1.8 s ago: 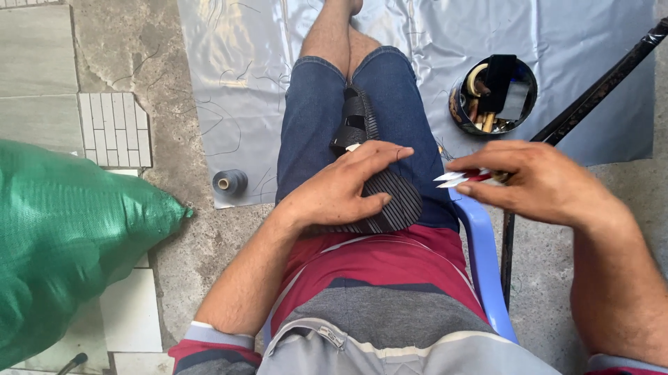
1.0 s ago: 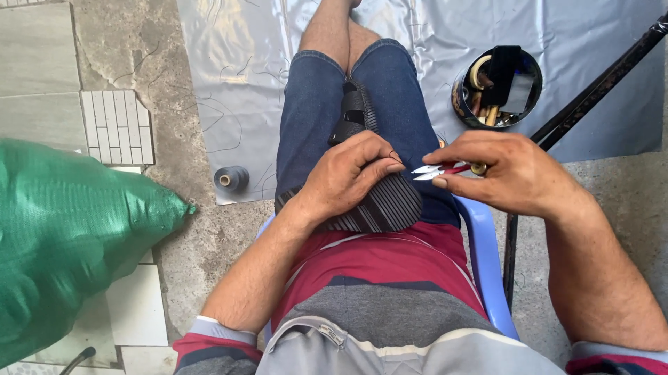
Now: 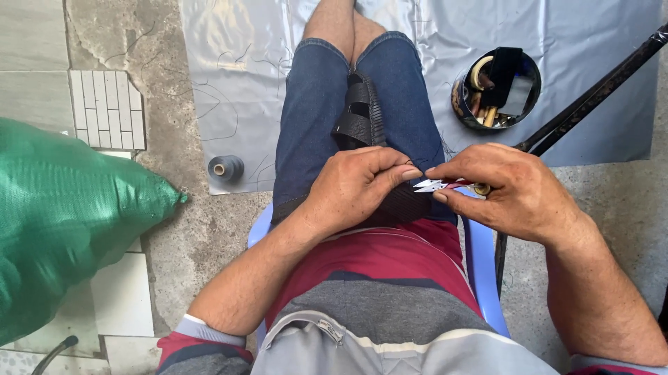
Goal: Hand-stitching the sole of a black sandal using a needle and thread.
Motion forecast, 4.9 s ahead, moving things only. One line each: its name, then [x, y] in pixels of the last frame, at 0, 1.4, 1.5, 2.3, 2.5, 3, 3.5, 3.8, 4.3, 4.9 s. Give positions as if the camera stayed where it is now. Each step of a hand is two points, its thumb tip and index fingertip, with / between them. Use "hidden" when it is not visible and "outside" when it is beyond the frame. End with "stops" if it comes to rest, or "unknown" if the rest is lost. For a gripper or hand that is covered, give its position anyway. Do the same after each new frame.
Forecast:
black slide sandal: [371, 215] [373, 215] [374, 216] [380, 216] [376, 212] [377, 210] [377, 213] [372, 208] [363, 203] [353, 134]
red thread snips: [447, 184] [443, 186] [444, 187] [444, 183] [445, 182] [446, 180] [444, 186] [449, 182] [443, 177] [453, 134]
wooden-handled stitching awl: [481, 189] [477, 190] [476, 191] [472, 184] [471, 183] [476, 181] [470, 185] [478, 183] [469, 181] [444, 182]
left hand: [414, 171]/[414, 174] [412, 170]/[416, 170] [412, 168]/[417, 172] [416, 167]/[424, 171] [410, 160]/[418, 166] [410, 157]/[418, 163] [413, 164]/[421, 170] [394, 142]/[404, 148] [363, 112]/[374, 132] [237, 168]/[265, 179]
right hand: [436, 196]/[426, 173] [431, 197]/[425, 179] [432, 195]/[425, 178] [428, 191]/[427, 174] [427, 188]/[427, 172] [429, 192]/[427, 171] [425, 195]/[425, 177] [429, 190]/[430, 171] [427, 186]/[426, 170] [427, 145]/[423, 136]

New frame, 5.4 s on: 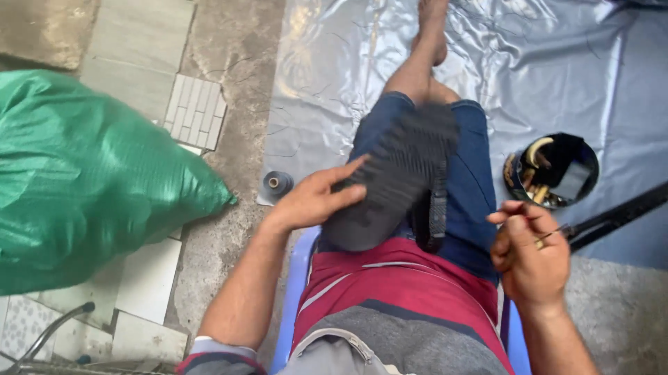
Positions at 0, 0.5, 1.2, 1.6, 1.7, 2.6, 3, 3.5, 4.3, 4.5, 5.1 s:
black slide sandal: [395, 177] [396, 241] [400, 244] [400, 245] [400, 244] [397, 245] [397, 230] [398, 196] [318, 135] [319, 133] [310, 181]
red thread snips: [519, 214] [494, 225] [466, 224] [454, 219] [455, 217] [450, 222] [471, 212] [455, 175] [464, 201] [460, 205] [510, 207]
wooden-handled stitching awl: [539, 244] [513, 251] [492, 230] [476, 222] [476, 220] [489, 223] [494, 224] [477, 230] [466, 254] [463, 256] [520, 255]
left hand: [364, 187]/[379, 168] [425, 217]/[417, 201] [427, 205]/[423, 206] [426, 203]/[419, 208] [426, 203]/[418, 208] [429, 202]/[424, 209] [350, 136]/[352, 145] [375, 225]/[377, 186] [281, 160]/[295, 138] [284, 159]/[295, 137] [307, 174]/[301, 168]
right hand: [510, 217]/[505, 207] [489, 228]/[483, 217] [459, 227]/[454, 206] [448, 219]/[442, 201] [448, 219]/[442, 202] [444, 222]/[449, 216] [462, 219]/[466, 187] [464, 184]/[452, 174] [454, 213]/[450, 208] [450, 216]/[447, 211] [515, 213]/[513, 195]

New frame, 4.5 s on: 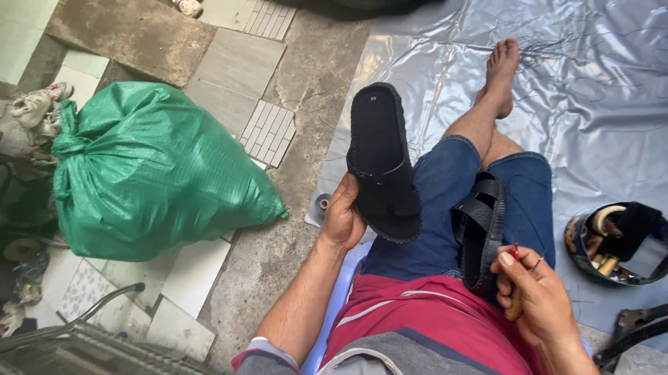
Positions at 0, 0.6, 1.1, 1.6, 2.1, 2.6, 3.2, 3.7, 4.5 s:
black slide sandal: [382, 162] [361, 208] [380, 185] stops
red thread snips: [515, 252] [570, 263] [554, 263] [472, 249] [508, 238] [564, 248] [546, 234] stops
wooden-handled stitching awl: [515, 302] [580, 313] [569, 311] [502, 268] [554, 259] [586, 256] [662, 219] [665, 225] outside
black smartphone: [635, 229] [635, 229] [635, 229] [635, 229] [635, 229] [635, 229] [648, 214] [659, 220] [663, 219]
left hand: [354, 178]/[365, 161] [362, 199]/[357, 194] [361, 179]/[346, 173] [476, 249]/[485, 202] [561, 237]/[550, 188] [468, 172]/[458, 148] [483, 159]/[470, 137] stops
right hand: [504, 259]/[501, 253] [577, 266]/[576, 249] [561, 261]/[562, 250] [468, 254]/[482, 252] [538, 247]/[540, 235] [577, 247]/[580, 244] [630, 209]/outside [641, 210]/outside [632, 214]/outside

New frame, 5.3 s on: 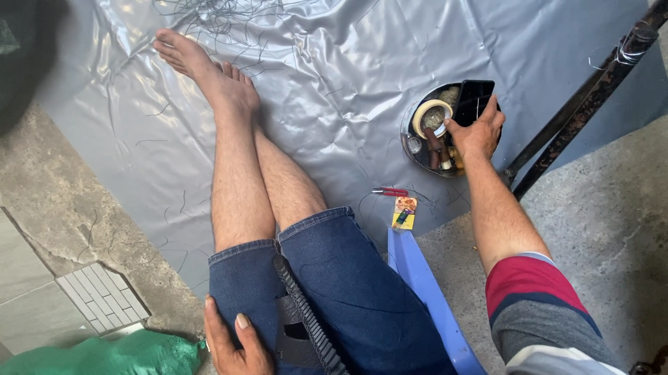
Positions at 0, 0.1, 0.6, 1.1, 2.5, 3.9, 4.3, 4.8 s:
black slide sandal: [305, 319] [305, 319] [305, 319] [305, 319] [292, 368] outside outside outside
wooden-handled stitching awl: [478, 110] [480, 109] [483, 108] hidden outside outside outside outside
black smartphone: [473, 101] [474, 100] [471, 99] [472, 102] [469, 138] stops
left hand: [239, 318]/[209, 302] [239, 318]/[209, 302] [238, 318]/[208, 301] [237, 319]/[208, 303] outside outside outside outside
right hand: [447, 119]/[497, 97] [447, 120]/[495, 98] [447, 119]/[494, 96] [450, 123]/[497, 98] outside outside outside outside

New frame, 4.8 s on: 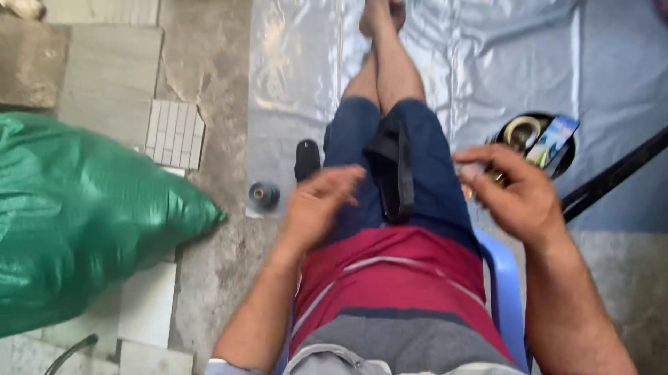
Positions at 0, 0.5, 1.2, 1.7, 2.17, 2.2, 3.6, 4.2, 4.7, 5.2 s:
black slide sandal: [390, 169] [390, 163] [391, 170] [392, 180] [376, 172] [376, 175] [381, 175] [387, 169] [395, 168] [396, 164]
wooden-handled stitching awl: [497, 177] [424, 198] [429, 171] [429, 191] [430, 210] [427, 215] [410, 214] [426, 164] [440, 182] [442, 164]
left hand: [350, 184]/[355, 175] [205, 197]/[205, 200] [406, 216]/[405, 189] [293, 188]/[301, 179] [407, 219]/[402, 173] [410, 220]/[405, 173] [412, 249]/[409, 198] [400, 214]/[399, 186] [410, 235]/[414, 196] [401, 212]/[408, 197]
right hand: [463, 175]/[455, 163] [398, 203]/[406, 169] [410, 178]/[409, 146] [418, 175]/[409, 158] [409, 205]/[412, 202] [406, 207]/[408, 203] [395, 217]/[399, 208] [397, 164]/[408, 149] [414, 179]/[423, 154] [407, 165]/[412, 142]

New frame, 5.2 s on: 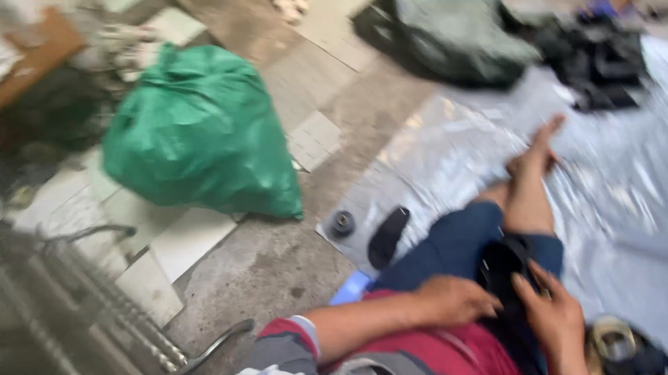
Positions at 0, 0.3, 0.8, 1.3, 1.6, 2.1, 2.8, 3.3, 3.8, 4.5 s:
black slide sandal: [506, 273] [500, 268] [507, 266] [512, 260] [508, 261] [500, 269] [500, 269] [500, 269] [511, 262] [508, 264]
wooden-handled stitching awl: [551, 301] [561, 291] hidden hidden hidden [557, 285] [547, 295] [544, 294] hidden hidden
left hand: [491, 313]/[501, 306] [479, 311]/[496, 276] [512, 323]/[520, 277] [522, 312]/[527, 267] [508, 314]/[519, 272] [373, 169]/[358, 148] [482, 244]/[482, 225] [476, 239]/[477, 225] [499, 324]/[518, 277] [518, 311]/[528, 279]
right hand: [517, 280]/[529, 266] [533, 276]/[542, 267] [532, 273]/[535, 262] [537, 261]/[534, 253] [529, 269]/[529, 257] [538, 273]/[537, 260] [530, 284]/[534, 272] [530, 283]/[533, 273] [562, 317]/[553, 298] [548, 323]/[535, 308]

